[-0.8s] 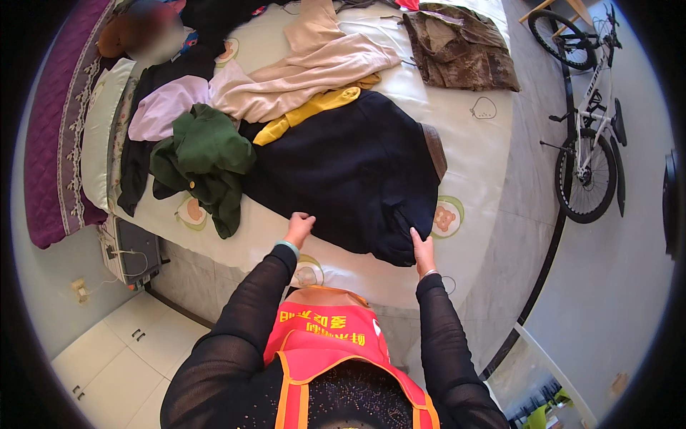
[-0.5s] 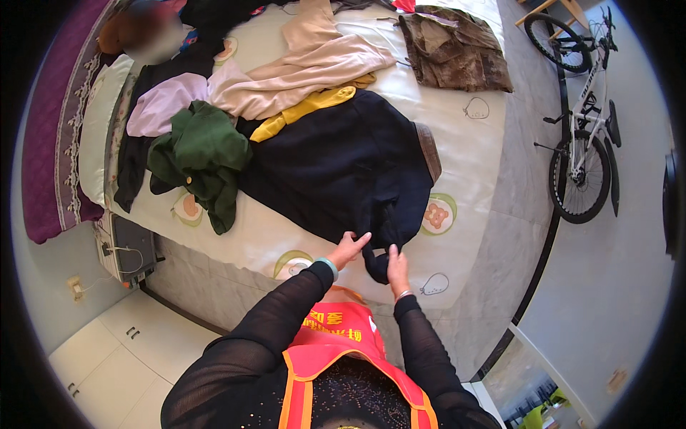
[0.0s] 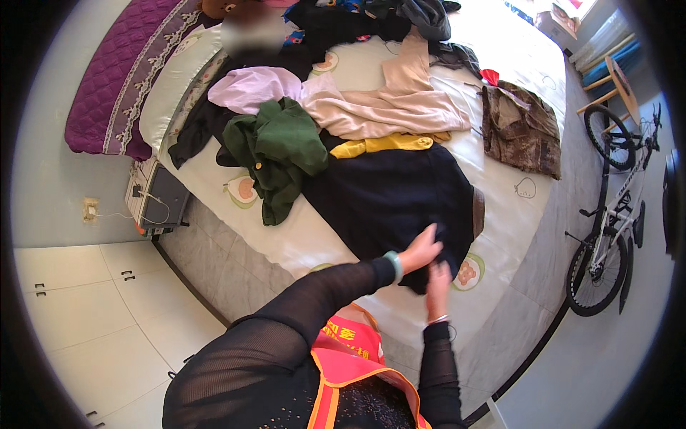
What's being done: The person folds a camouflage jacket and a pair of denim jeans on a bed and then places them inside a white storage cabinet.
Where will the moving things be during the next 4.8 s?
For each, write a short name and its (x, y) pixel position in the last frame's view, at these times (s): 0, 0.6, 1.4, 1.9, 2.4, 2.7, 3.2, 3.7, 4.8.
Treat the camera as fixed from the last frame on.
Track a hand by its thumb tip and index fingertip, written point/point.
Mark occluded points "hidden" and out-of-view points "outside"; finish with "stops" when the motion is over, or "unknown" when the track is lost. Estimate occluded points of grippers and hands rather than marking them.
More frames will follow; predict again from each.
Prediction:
brown and black jacket: (386, 204) (386, 204) (395, 215) (371, 270) (381, 284) (503, 192) (539, 166) (429, 217) (429, 217)
black fabric strip: (427, 263) (489, 127) stops
left hand: (439, 243)/(437, 226) (296, 149)/(278, 129) (405, 182)/(429, 171) (396, 246)/(412, 241) (379, 251)/(382, 243) (415, 70)/(437, 47) (363, 113)/(375, 86) (341, 264)/(344, 253) (368, 265)/(371, 255)
right hand: (434, 261)/(434, 257) (412, 264)/(413, 262) (357, 319)/(364, 301) (357, 377)/(358, 363) (415, 371)/(423, 358) (588, 318)/(598, 307) (565, 370)/(573, 365) (399, 346)/(402, 339) (458, 295)/(462, 295)

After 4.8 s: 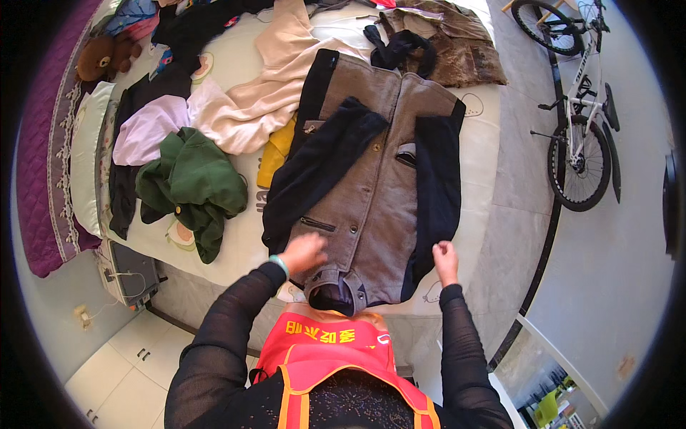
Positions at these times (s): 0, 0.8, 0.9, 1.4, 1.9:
brown and black jacket: (370, 177) (360, 185) (356, 180) (368, 178) (373, 174)
left hand: (324, 257)/(322, 246) (276, 230)/(283, 211) (275, 241)/(284, 220) (300, 258)/(309, 245) (331, 165)/(333, 148)
right hand: (435, 246)/(439, 244) (369, 122)/(373, 116) (380, 115)/(382, 107) (423, 208)/(423, 209) (370, 179)/(373, 160)

